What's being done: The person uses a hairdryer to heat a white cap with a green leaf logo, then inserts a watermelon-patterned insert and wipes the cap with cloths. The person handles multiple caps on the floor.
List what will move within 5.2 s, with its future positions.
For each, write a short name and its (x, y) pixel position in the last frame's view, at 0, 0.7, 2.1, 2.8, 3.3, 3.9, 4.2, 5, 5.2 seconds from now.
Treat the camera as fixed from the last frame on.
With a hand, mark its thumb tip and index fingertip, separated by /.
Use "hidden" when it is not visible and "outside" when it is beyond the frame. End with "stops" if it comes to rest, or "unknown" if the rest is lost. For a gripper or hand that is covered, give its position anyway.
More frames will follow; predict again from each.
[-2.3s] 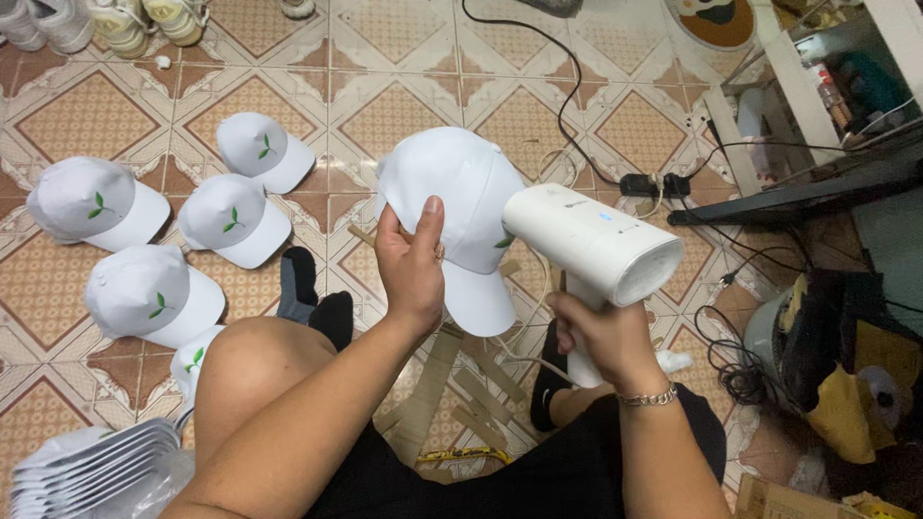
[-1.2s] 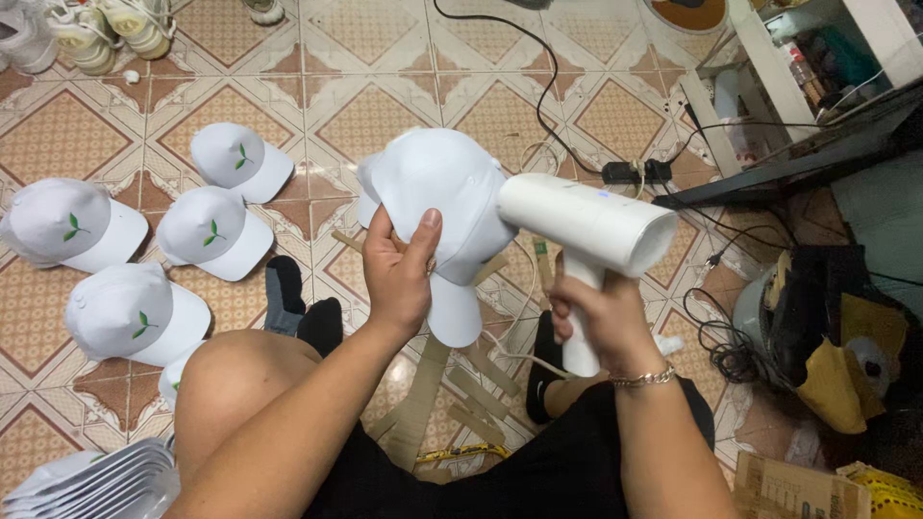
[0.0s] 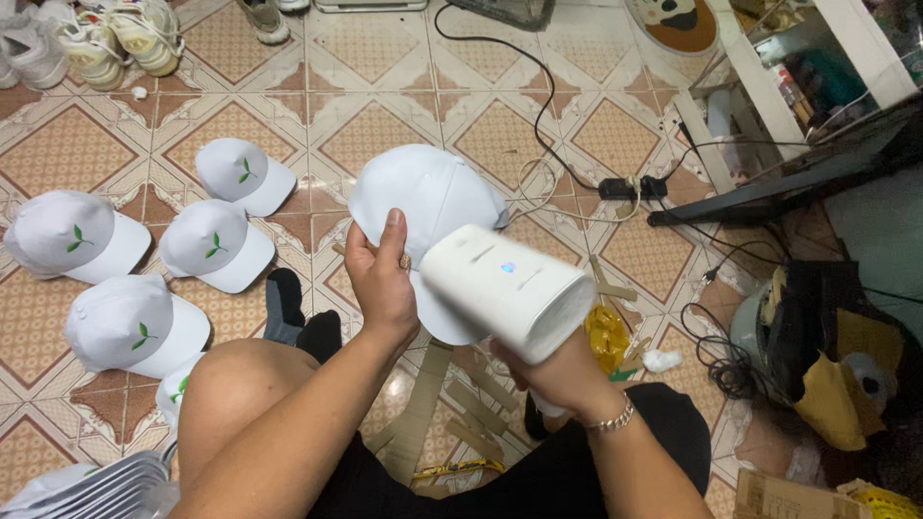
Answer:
white handheld dryer/steamer: (508, 293) (583, 278) (606, 273) (583, 296) (571, 299) (599, 284) (617, 284) stops
white cap with green leaf logo: (425, 216) (447, 231) (454, 270) (447, 254) (441, 245) (443, 256) (444, 273) (431, 278) (428, 288)
left hand: (394, 213)/(395, 199) (365, 193)/(413, 184) (393, 216)/(418, 195) (372, 209)/(410, 200) (360, 207)/(405, 203) (365, 209)/(400, 202) (369, 217)/(402, 210) (357, 239)/(397, 231) (360, 241)/(399, 233)
right hand: (499, 332)/(512, 298) (554, 344)/(559, 322) (577, 332)/(579, 309) (564, 352)/(568, 340) (552, 357)/(554, 332) (573, 350)/(576, 326) (578, 345)/(584, 323) (593, 350)/(595, 322) (591, 354)/(593, 331)

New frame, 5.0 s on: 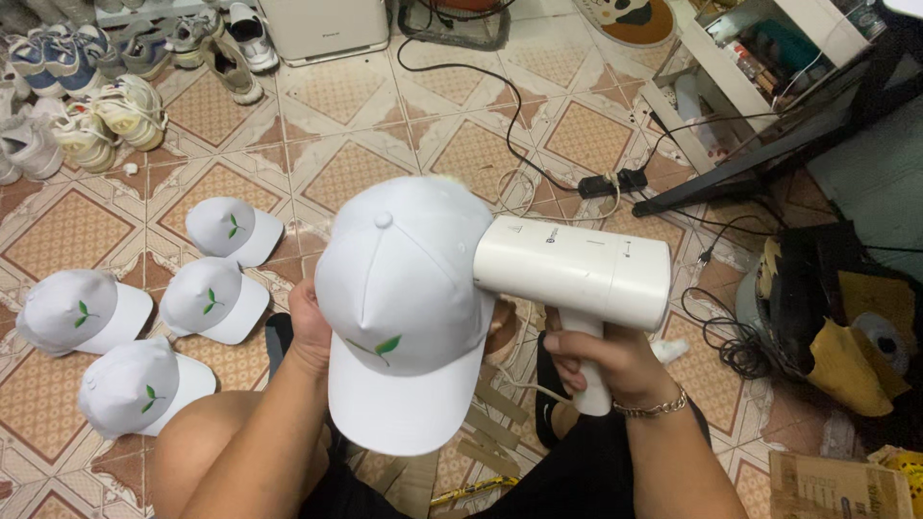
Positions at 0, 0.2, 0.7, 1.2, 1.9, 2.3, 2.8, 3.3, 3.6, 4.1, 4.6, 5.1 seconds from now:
white handheld dryer/steamer: (573, 281) (568, 286) (571, 288) (573, 282) (591, 253) (571, 251) (653, 268) (656, 275) (596, 311) (565, 318) (626, 276) (551, 300)
white cap with green leaf logo: (407, 303) (404, 313) (405, 313) (401, 317) (391, 313) (414, 329) (455, 307) (476, 278) (463, 264) (416, 263) (473, 262) (481, 229)
watermelon plush toy: hidden hidden hidden hidden hidden (510, 333) (539, 311) (535, 300) (492, 321) (504, 308) (513, 298) hidden
brown patterned cloth: (500, 326) (498, 343) (500, 343) (499, 345) (491, 345) (497, 390) (508, 364) (505, 340) (490, 349) (452, 329) (480, 310) (465, 291)
left hand: (331, 276)/(368, 263) (334, 278)/(370, 265) (335, 279)/(371, 268) (332, 279)/(367, 264) (322, 271)/(354, 254) (390, 275)/(418, 265) (431, 270)/(460, 267) (418, 309)/(411, 299) (472, 326)/(462, 296) (429, 302)/(407, 320) (465, 348)/(480, 318) (457, 293)/(453, 287)
right hand: (551, 347)/(552, 320) (549, 351)/(550, 329) (552, 353)/(551, 327) (550, 337)/(553, 321) (551, 302)/(557, 293) (513, 302)/(523, 267) (555, 280)/(574, 270) (558, 276)/(572, 270) (525, 293)/(538, 286) (482, 313)/(495, 308) (535, 284)/(540, 279) (479, 291)/(494, 276)

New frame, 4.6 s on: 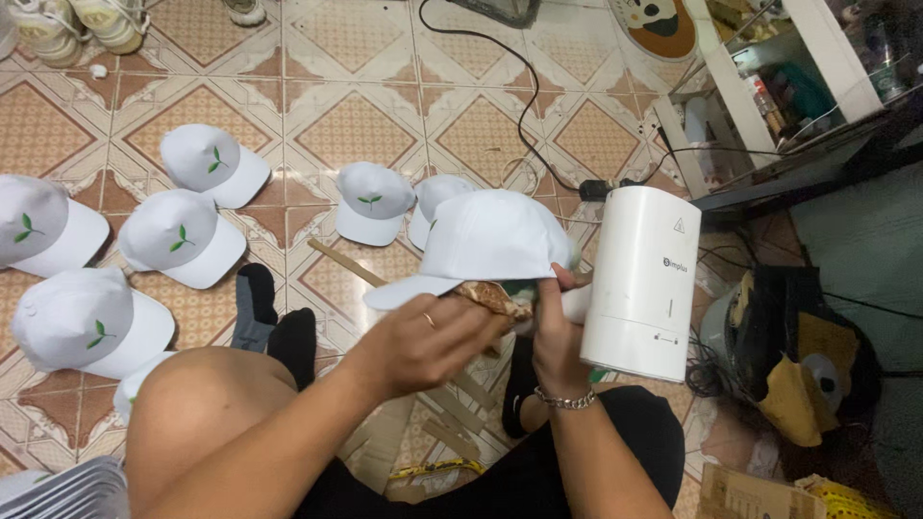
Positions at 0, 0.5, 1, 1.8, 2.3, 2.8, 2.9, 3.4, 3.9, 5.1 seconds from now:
white handheld dryer/steamer: (639, 285) (567, 310) (517, 325) (499, 294) (525, 270) (555, 259) (564, 253) (581, 253) (575, 257) (465, 305)
white cap with green leaf logo: (483, 245) (505, 213) (517, 188) (402, 170) (418, 171) (421, 190) (424, 191) (432, 194) (428, 204) (383, 220)
brown patterned cloth: (490, 298) (475, 276) (453, 243) (369, 217) (380, 215) (383, 221) (382, 219) (388, 219) (388, 227) (332, 240)
left hand: (478, 339)/(502, 311) (465, 276)/(461, 269) (468, 237)/(479, 246) (401, 232)/(400, 237) (422, 245)/(417, 248) (426, 249)/(416, 256) (425, 249)/(416, 255) (429, 253)/(420, 257) (432, 264)/(419, 270) (347, 239)/(344, 245)
right hand: (545, 278)/(548, 274) (495, 279)/(513, 267) (471, 287)/(479, 276) (476, 330)/(478, 316) (487, 309)/(496, 292) (503, 293)/(517, 281) (510, 288)/(522, 281) (523, 285)/(530, 282) (516, 287)/(523, 287) (472, 337)/(473, 335)

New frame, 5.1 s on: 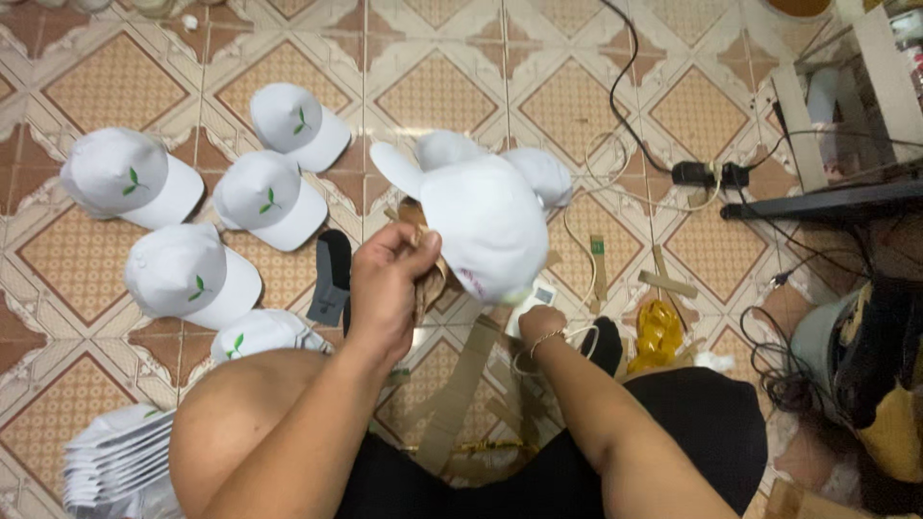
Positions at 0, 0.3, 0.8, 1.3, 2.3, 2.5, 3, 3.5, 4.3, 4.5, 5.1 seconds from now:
white handheld dryer/steamer: (537, 300) (534, 310) (527, 333) stops
white cap with green leaf logo: (476, 221) (525, 268) outside outside outside outside outside (694, 313) (610, 253) (612, 238) (628, 231)
watermelon plush toy: hidden hidden hidden hidden outside outside outside outside hidden hidden (482, 513)
brown patterned cloth: (418, 238) (451, 269) outside outside outside outside outside outside stops
left hand: (434, 238)/(431, 245) (455, 274)/(455, 274) outside outside outside outside outside outside (477, 489)/(477, 479) (466, 479)/(455, 470) (549, 516)/(523, 468)
right hand: (535, 328)/(536, 325) (518, 313)/(526, 305) (710, 379)/(623, 329) outside outside outside outside (765, 309)/(767, 297) (590, 308)/(589, 291) (591, 298)/(598, 280) (574, 479)/(573, 406)

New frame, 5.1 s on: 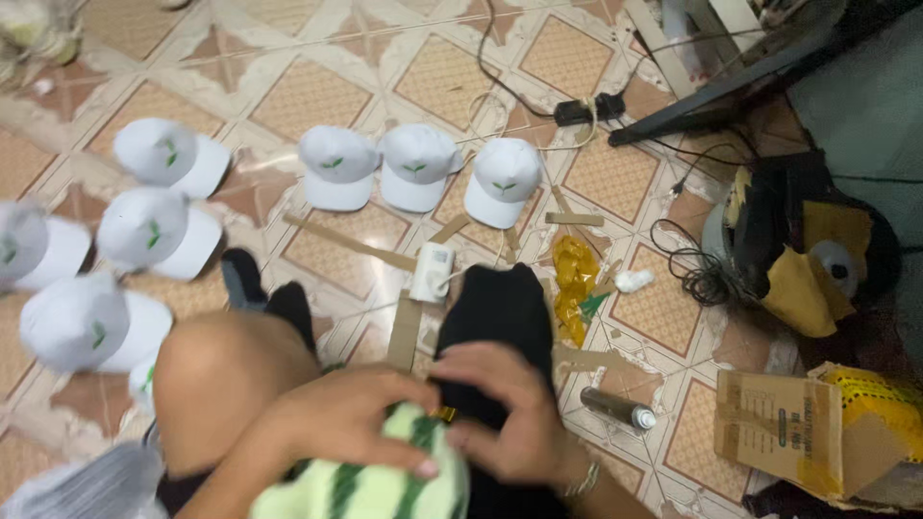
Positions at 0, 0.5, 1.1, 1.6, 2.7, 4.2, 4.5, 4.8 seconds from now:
white cap with green leaf logo: (141, 381) (141, 381) (217, 347) (211, 370) (212, 358) (436, 369) (526, 429) (556, 464)
watermelon plush toy: (368, 476) (432, 459) hidden hidden (445, 419) (693, 469) outside outside
left hand: (423, 468)/(416, 434) (81, 372)/(70, 365) (232, 384)/(230, 368) (207, 515)/(221, 464) (153, 453)/(113, 453) (421, 473)/(375, 390) (507, 509)/(457, 446) (496, 499)/(511, 478)
right hand: (450, 434)/(445, 370) (440, 482)/(404, 421) (488, 360)/(482, 341) (405, 435)/(382, 373) (440, 379)/(446, 345) (752, 496)/(747, 377) outside/(633, 478) outside/(576, 472)

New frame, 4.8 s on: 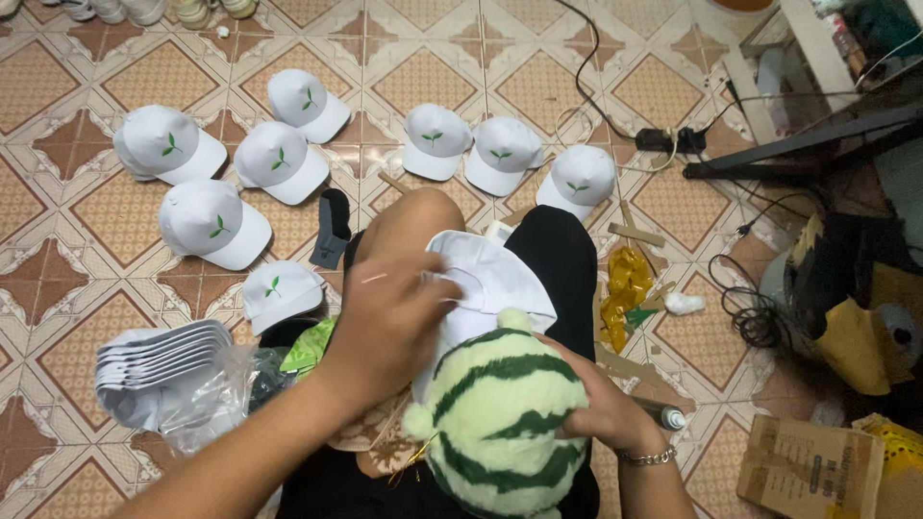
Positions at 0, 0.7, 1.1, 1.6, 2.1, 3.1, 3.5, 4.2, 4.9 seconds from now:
white cap with green leaf logo: (490, 288) (450, 299) (477, 233) (464, 303) (472, 282) (473, 314) (476, 324) (472, 241) (476, 255)
watermelon plush toy: (505, 421) (541, 397) (442, 348) (468, 280) (475, 238) (463, 255) (473, 266) (470, 183) (487, 205)
brown patterned cloth: (378, 432) (378, 432) (378, 432) (378, 432) (378, 432) (378, 432) (378, 432) (378, 432) (419, 417)
left hand: (439, 316)/(452, 293) (485, 219)/(477, 242) (487, 235)/(464, 228) (462, 265)/(454, 189) (458, 335)/(421, 285) (434, 356)/(436, 309) (440, 358)/(436, 322) (417, 235)/(434, 233) (415, 249)/(418, 239)
right hand: (565, 426)/(520, 339) (589, 418)/(584, 318) (495, 328)/(473, 250) (503, 296)/(514, 240) (484, 276)/(507, 253) (495, 335)/(493, 309) (474, 327)/(481, 311) (541, 442)/(534, 437) (451, 421)/(428, 380)

